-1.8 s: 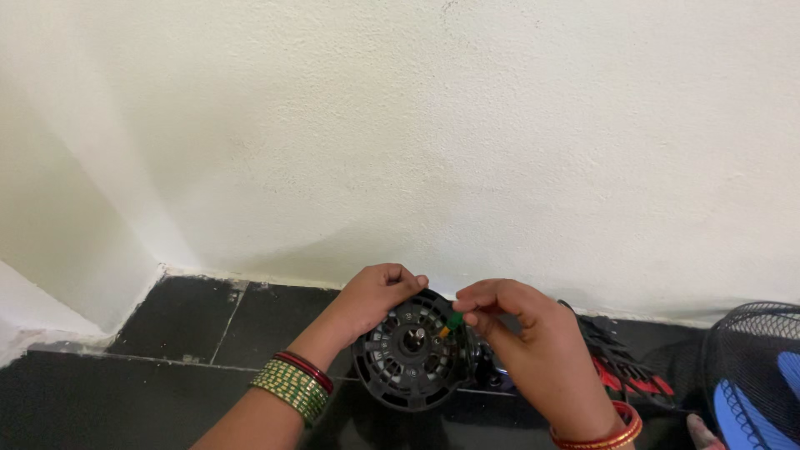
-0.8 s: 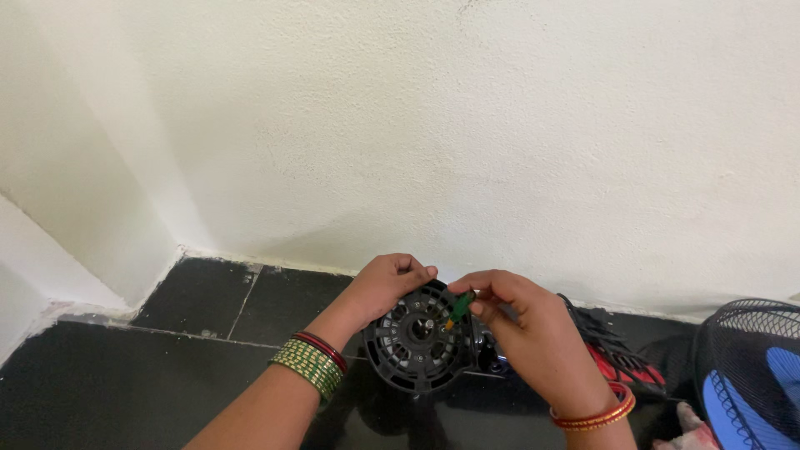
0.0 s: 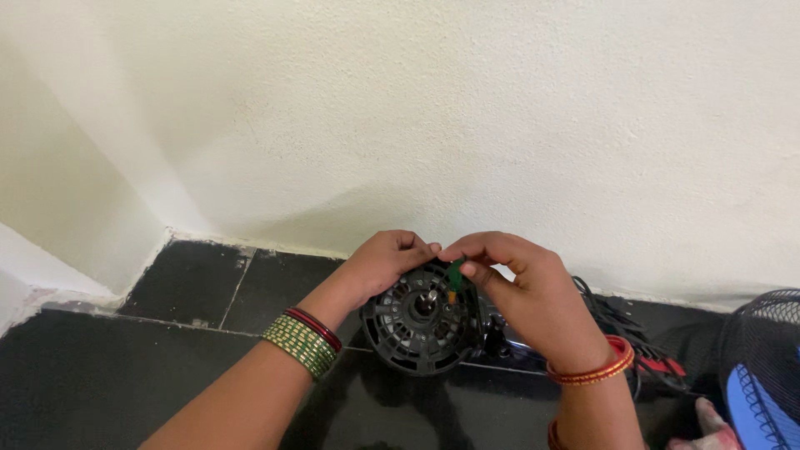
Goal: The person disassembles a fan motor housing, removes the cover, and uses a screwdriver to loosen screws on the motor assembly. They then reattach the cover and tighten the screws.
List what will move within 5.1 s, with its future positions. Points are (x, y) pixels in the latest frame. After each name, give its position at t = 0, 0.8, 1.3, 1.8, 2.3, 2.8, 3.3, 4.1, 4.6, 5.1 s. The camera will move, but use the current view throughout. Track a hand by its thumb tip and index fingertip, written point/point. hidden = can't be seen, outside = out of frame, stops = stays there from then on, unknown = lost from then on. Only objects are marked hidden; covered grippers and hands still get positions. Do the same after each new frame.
green-handled screwdriver: (455, 278) (454, 272) (455, 287) (458, 283) (463, 287) (462, 303) (468, 305) (463, 294) (459, 292) (462, 277)
right hand: (463, 267)/(449, 254) (458, 258)/(448, 244) (453, 272)/(458, 258) (470, 274)/(456, 261) (474, 288)/(464, 256) (465, 303)/(462, 284) (483, 301)/(466, 291) (482, 288)/(459, 274) (457, 281)/(450, 266) (463, 277)/(454, 247)

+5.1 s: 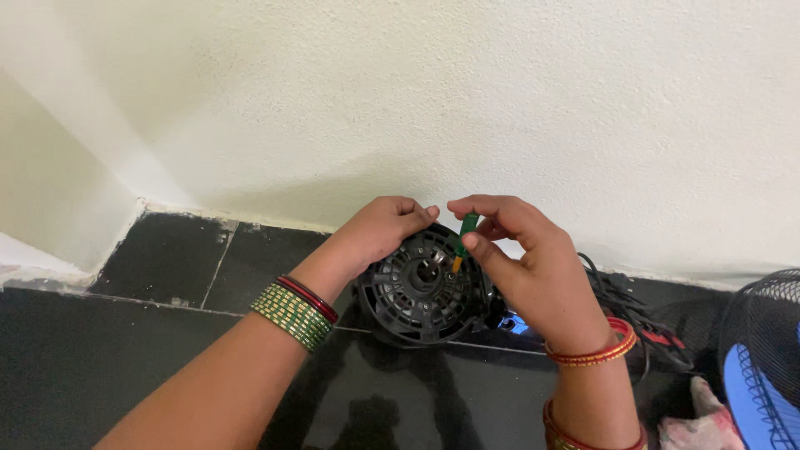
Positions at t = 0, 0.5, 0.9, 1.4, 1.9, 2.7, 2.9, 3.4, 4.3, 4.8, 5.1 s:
green-handled screwdriver: (465, 240) (484, 238) (468, 262) (455, 263) (452, 267) (434, 276) (433, 281) stops
right hand: (465, 240)/(457, 209) (491, 233)/(491, 200) (478, 250)/(471, 222) (461, 256)/(456, 229) (458, 260)/(454, 233) (429, 272)/(418, 245) (449, 278)/(410, 256) (430, 274)/(427, 255) (428, 276)/(432, 258) (443, 266)/(429, 256) (438, 272)/(425, 263)

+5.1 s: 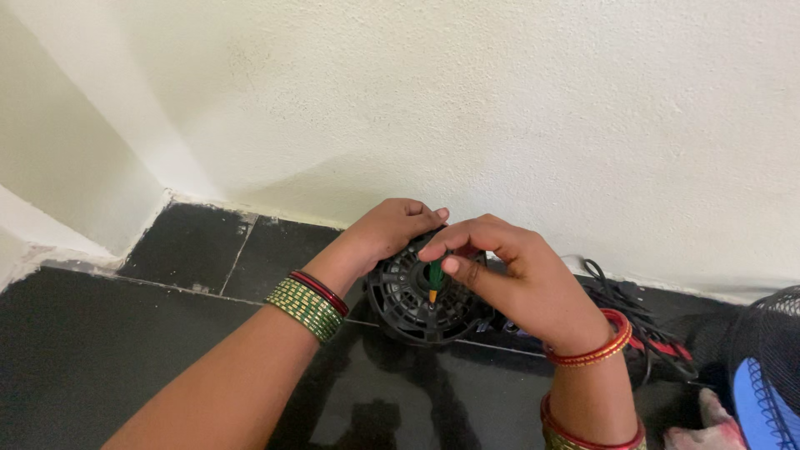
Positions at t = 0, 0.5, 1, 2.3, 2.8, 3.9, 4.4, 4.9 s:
right hand: (445, 267)/(432, 258) (450, 265)/(442, 261) (447, 270)/(437, 252) (453, 272)/(447, 252) (460, 259)/(442, 248) (460, 259)/(434, 251) (456, 258)/(435, 249) (438, 272)/(431, 256)

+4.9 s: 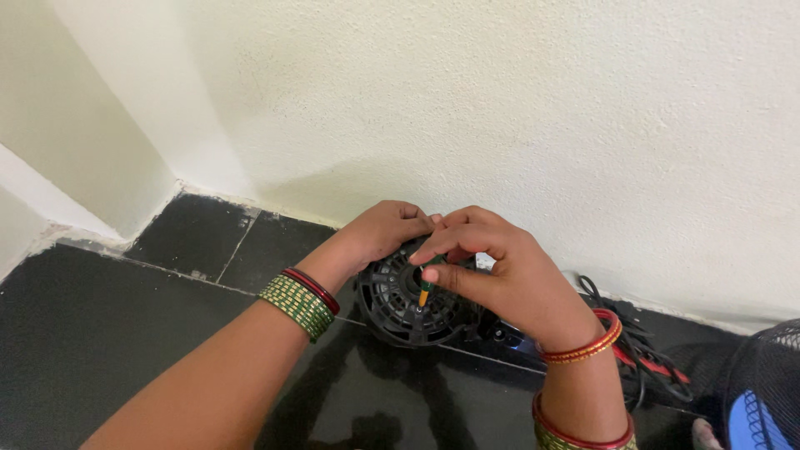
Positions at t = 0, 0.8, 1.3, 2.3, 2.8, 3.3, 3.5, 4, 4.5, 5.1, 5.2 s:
green-handled screwdriver: (429, 278) (429, 251) (424, 232) (406, 247) (406, 253) (410, 250) (407, 250) (401, 252) (392, 250) (384, 257) (382, 251)
left hand: (435, 225)/(432, 239) (431, 224)/(427, 239) (435, 218)/(425, 240) (432, 223)/(428, 240) (434, 226)/(429, 243) (434, 230)/(431, 244) (433, 228)/(429, 244) (431, 226)/(432, 242) (418, 236)/(420, 244) (432, 243)/(425, 246) (429, 241)/(425, 245)
right hand: (425, 276)/(419, 260) (434, 248)/(423, 217) (432, 231)/(432, 203) (411, 244)/(413, 222) (411, 247)/(414, 225) (414, 238)/(426, 220) (406, 241)/(426, 227) (403, 244)/(412, 230) (404, 240)/(387, 225) (388, 248)/(368, 225) (388, 246)/(365, 223)

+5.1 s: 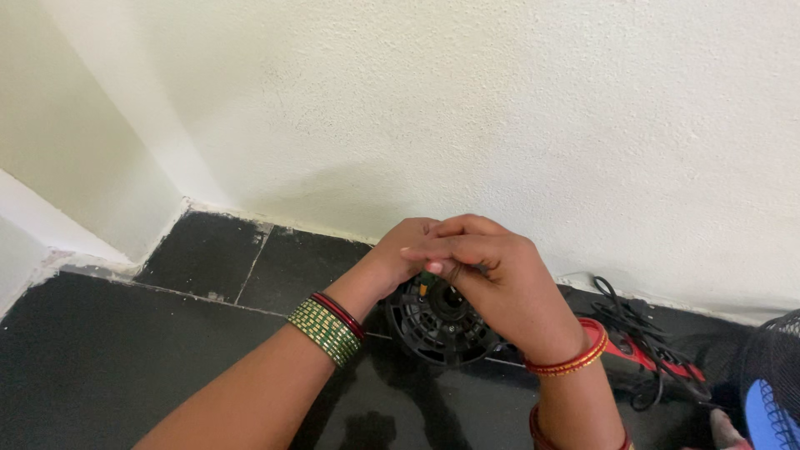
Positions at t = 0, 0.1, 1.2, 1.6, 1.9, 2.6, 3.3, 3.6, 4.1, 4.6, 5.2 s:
green-handled screwdriver: (428, 278) (426, 272) (431, 268) (430, 270) (435, 276) (430, 288) (430, 279) (436, 279) (436, 272) (442, 272) (439, 262)
left hand: (458, 252)/(450, 254) (455, 250)/(449, 253) (455, 250)/(457, 250) (457, 245)/(463, 246) (456, 252)/(452, 256) (463, 234)/(449, 251) (458, 249)/(462, 251) (464, 245)/(460, 255) (459, 246)/(457, 256) (457, 253)/(457, 254) (462, 256)/(464, 249)
right hand: (430, 268)/(410, 246) (431, 267)/(408, 245) (444, 260)/(429, 246) (435, 268)/(424, 247) (439, 260)/(433, 246) (423, 294)/(422, 269) (436, 275)/(428, 262) (436, 280)/(444, 261) (449, 261)/(442, 249) (441, 266)/(449, 246) (447, 258)/(440, 235)

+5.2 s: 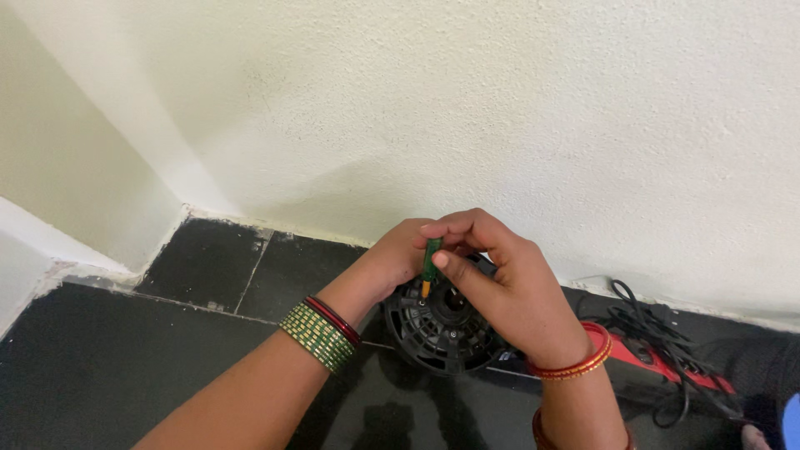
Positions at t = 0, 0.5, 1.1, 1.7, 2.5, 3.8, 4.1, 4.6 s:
green-handled screwdriver: (430, 262) (440, 264) (431, 262) (420, 266) (427, 263) (415, 269) (416, 265) (424, 260)
left hand: (460, 256)/(464, 249) (454, 242)/(462, 244) (457, 244)/(457, 247) (457, 249)/(466, 249) (451, 242)/(461, 244) (451, 246)/(461, 249) (446, 232)/(462, 244) (451, 245)/(456, 243)
right hand: (439, 258)/(431, 234) (449, 254)/(452, 236) (429, 267)/(435, 235) (428, 257)/(419, 237) (428, 267)/(435, 252) (423, 263)/(416, 251) (411, 274)/(413, 246) (431, 251)/(412, 233)

